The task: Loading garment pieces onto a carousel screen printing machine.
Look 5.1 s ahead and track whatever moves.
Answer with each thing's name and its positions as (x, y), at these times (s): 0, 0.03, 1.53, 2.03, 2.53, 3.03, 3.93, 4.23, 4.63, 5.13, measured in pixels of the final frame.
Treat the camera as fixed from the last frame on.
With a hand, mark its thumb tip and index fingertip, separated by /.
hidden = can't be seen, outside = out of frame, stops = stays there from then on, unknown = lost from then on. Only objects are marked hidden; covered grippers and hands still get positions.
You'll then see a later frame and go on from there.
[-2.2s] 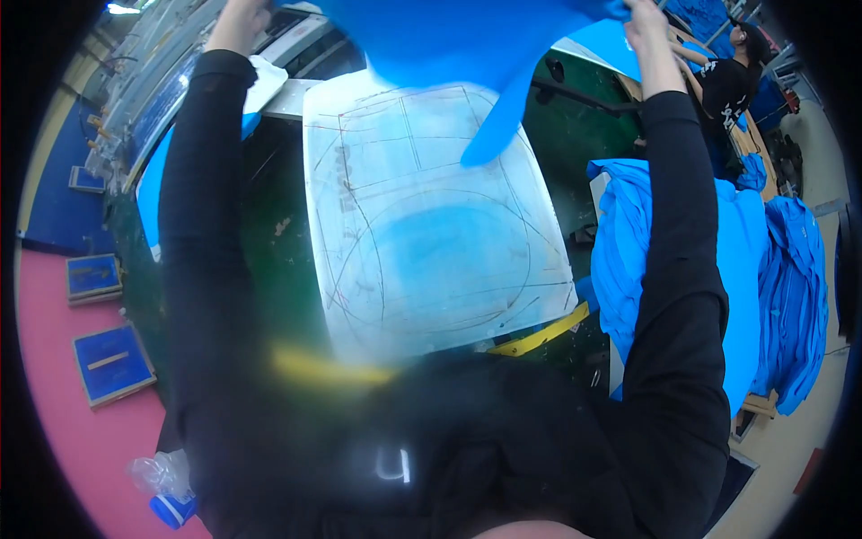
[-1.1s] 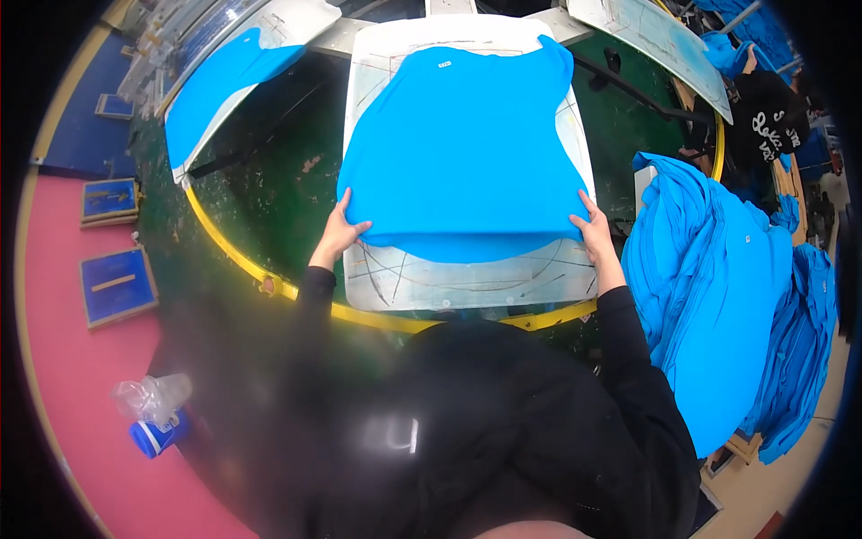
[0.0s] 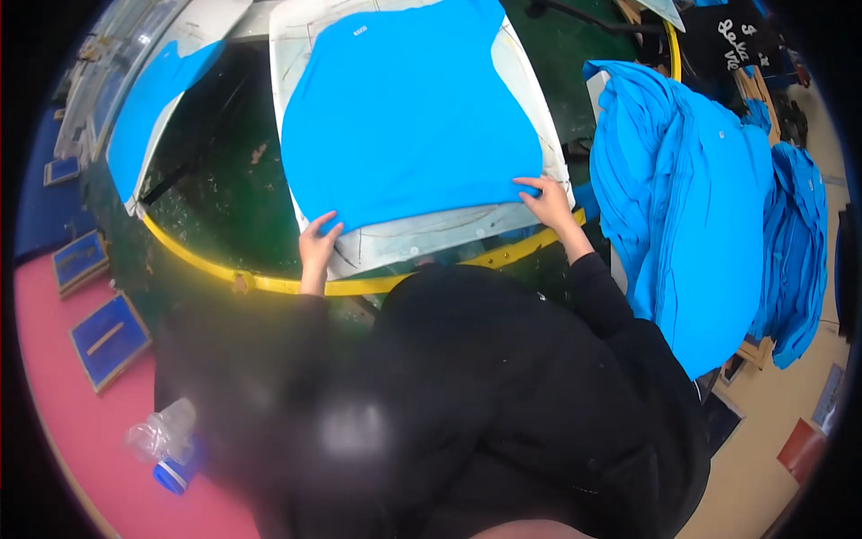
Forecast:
blue fabric garment panel: (411, 119) (415, 118) (427, 141) (410, 123) (192, 56) stops
blue fabric garment panel: (703, 216) (703, 216) (703, 216) (703, 216) (703, 216) (695, 263) (667, 242) (656, 227) (648, 76) outside
left hand: (341, 224)/(329, 213) (345, 226)/(336, 214) (345, 95)/(328, 66) (330, 90)/(310, 68) (332, 99)/(309, 77) (492, 228)/(480, 190) (621, 282)/(617, 272) (593, 246)/(589, 207) outside unknown
right hand: (525, 195)/(521, 175) (525, 200)/(521, 182) (522, 42)/(531, 34) (521, 11)/(527, 18) (526, 97)/(530, 87) (677, 298)/(685, 292) (739, 281)/(748, 287) (787, 283)/(784, 268) unknown

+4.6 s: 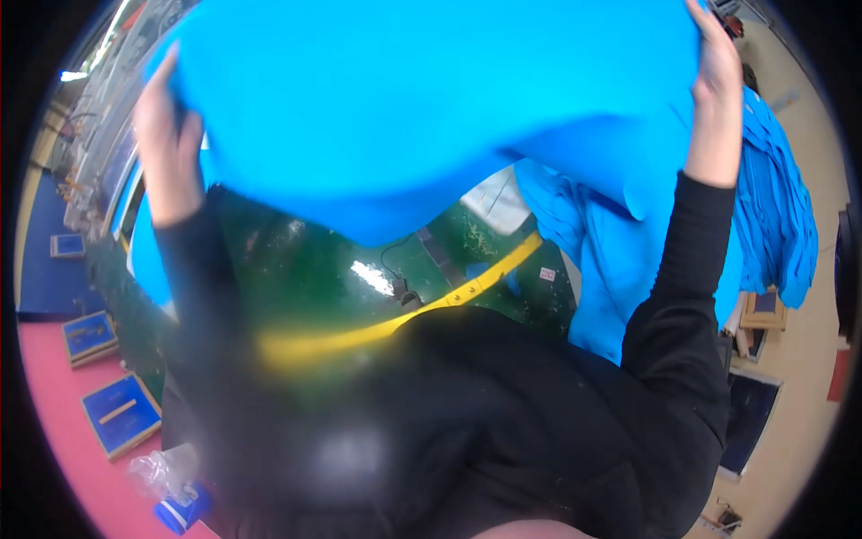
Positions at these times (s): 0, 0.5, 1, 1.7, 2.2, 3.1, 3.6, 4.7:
blue fabric garment panel: (431, 94) (314, 33) (314, 101) (326, 187) (325, 198) (328, 200) (328, 217) (345, 231)
blue fabric garment panel: hidden hidden (629, 180) (629, 180) (629, 180) (629, 180) (629, 180) (634, 226)
left hand: (177, 52)/(193, 45) (164, 16)/(166, 4) (216, 154)/(206, 127) (277, 286)/(259, 267) (282, 303)/(259, 282) (295, 303)/(283, 291) (298, 321)/(268, 299) (405, 319)/(374, 285)
right hand: outside outside (441, 59)/(438, 41) (453, 217)/(456, 185) (455, 228)/(454, 193) (436, 243)/(437, 222) (449, 259)/(448, 227) (606, 263)/(613, 264)

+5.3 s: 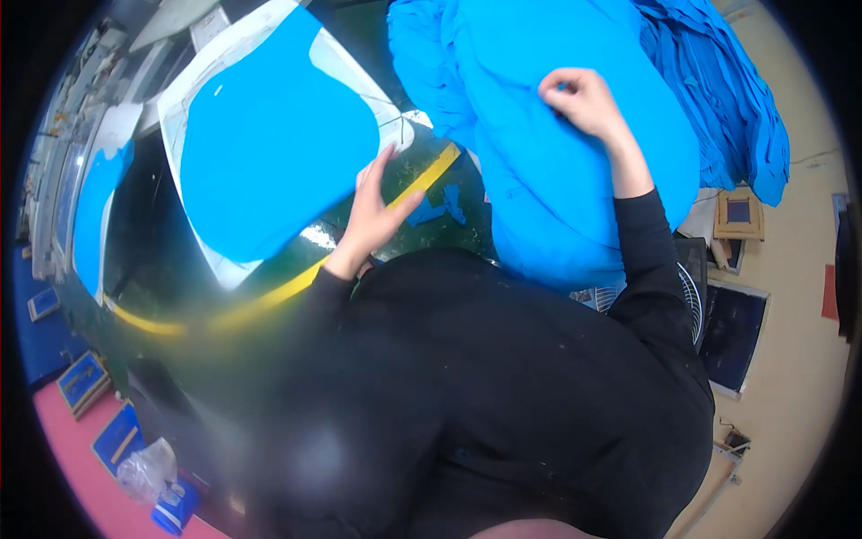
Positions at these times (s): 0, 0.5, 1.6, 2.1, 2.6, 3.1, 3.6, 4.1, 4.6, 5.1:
blue fabric garment panel: (572, 121) (567, 120) (335, 39) (239, 55) outside (239, 94) (257, 128) (258, 136) stops
left hand: (420, 195)/(391, 145) (456, 156)/(452, 126) unknown
right hand: (544, 91)/(543, 91) (444, 142)/(445, 133) outside outside outside (346, 56)/(348, 38) (377, 113)/(376, 95) (391, 121)/(388, 100) (392, 133)/(389, 110) (383, 152)/(377, 141)

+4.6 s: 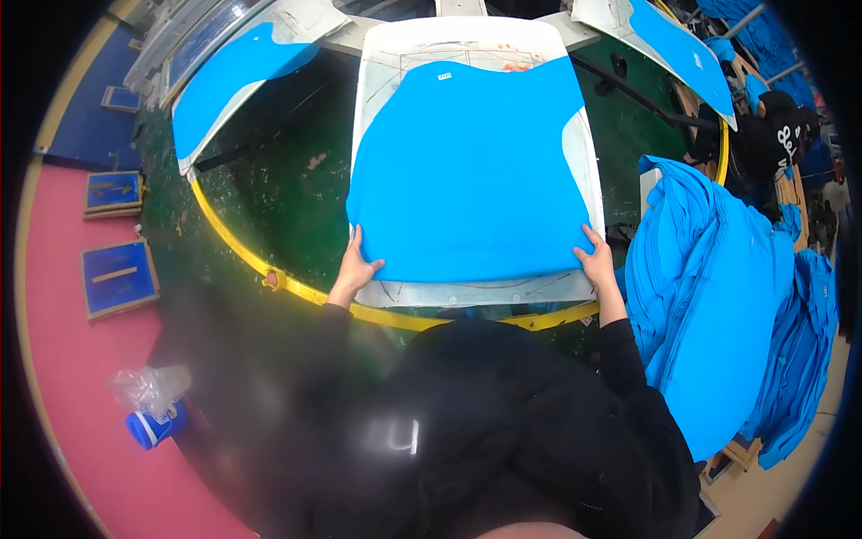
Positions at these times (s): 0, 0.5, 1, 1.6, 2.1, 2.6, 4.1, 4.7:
blue fabric garment panel: (465, 175) (476, 187) (474, 217) (478, 204) (232, 60) stops
blue fabric garment panel: (727, 307) (727, 307) (727, 307) (727, 307) (700, 355) (692, 352) (657, 326) (508, 8)
left hand: (384, 262)/(357, 225) (390, 276)/(384, 260) (390, 287)/(375, 260) (401, 293)/(379, 256) (488, 319)/(485, 276) (574, 370)/(593, 326) (189, 308)/(211, 220) outside
right hand: (574, 251)/(583, 226) (561, 269)/(562, 255) (559, 281)/(565, 254) (603, 330)/(609, 314) (664, 382)/(670, 378) (737, 358)/(736, 346) (805, 360)/(807, 334) (703, 19)/(701, 17)

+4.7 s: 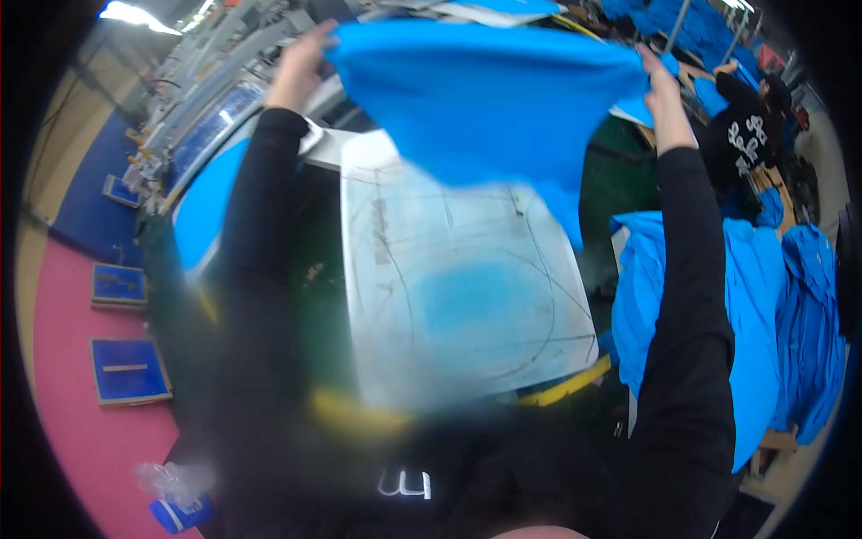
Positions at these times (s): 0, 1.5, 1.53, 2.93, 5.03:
blue fabric garment panel: (478, 101) (456, 259) (457, 260) (457, 287) (526, 484)
left hand: (350, 29)/(349, 14) (387, 317)/(375, 297) (387, 318)/(375, 298) (382, 364)/(363, 326) unknown
right hand: (662, 61)/(661, 58) (557, 325)/(562, 310) (558, 326)/(563, 309) (565, 368)/(577, 334) unknown

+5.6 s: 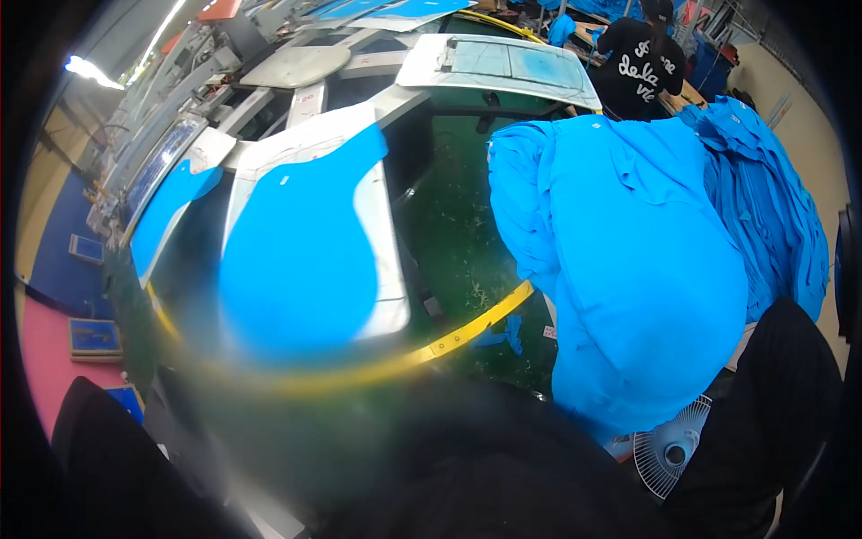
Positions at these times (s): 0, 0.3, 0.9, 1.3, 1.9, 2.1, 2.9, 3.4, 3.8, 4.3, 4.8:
blue fabric garment panel: (640, 256) (640, 256) (632, 260) (637, 269) (411, 224) (335, 151) (350, 39) (339, 156) (355, 218) (357, 231) (357, 238)

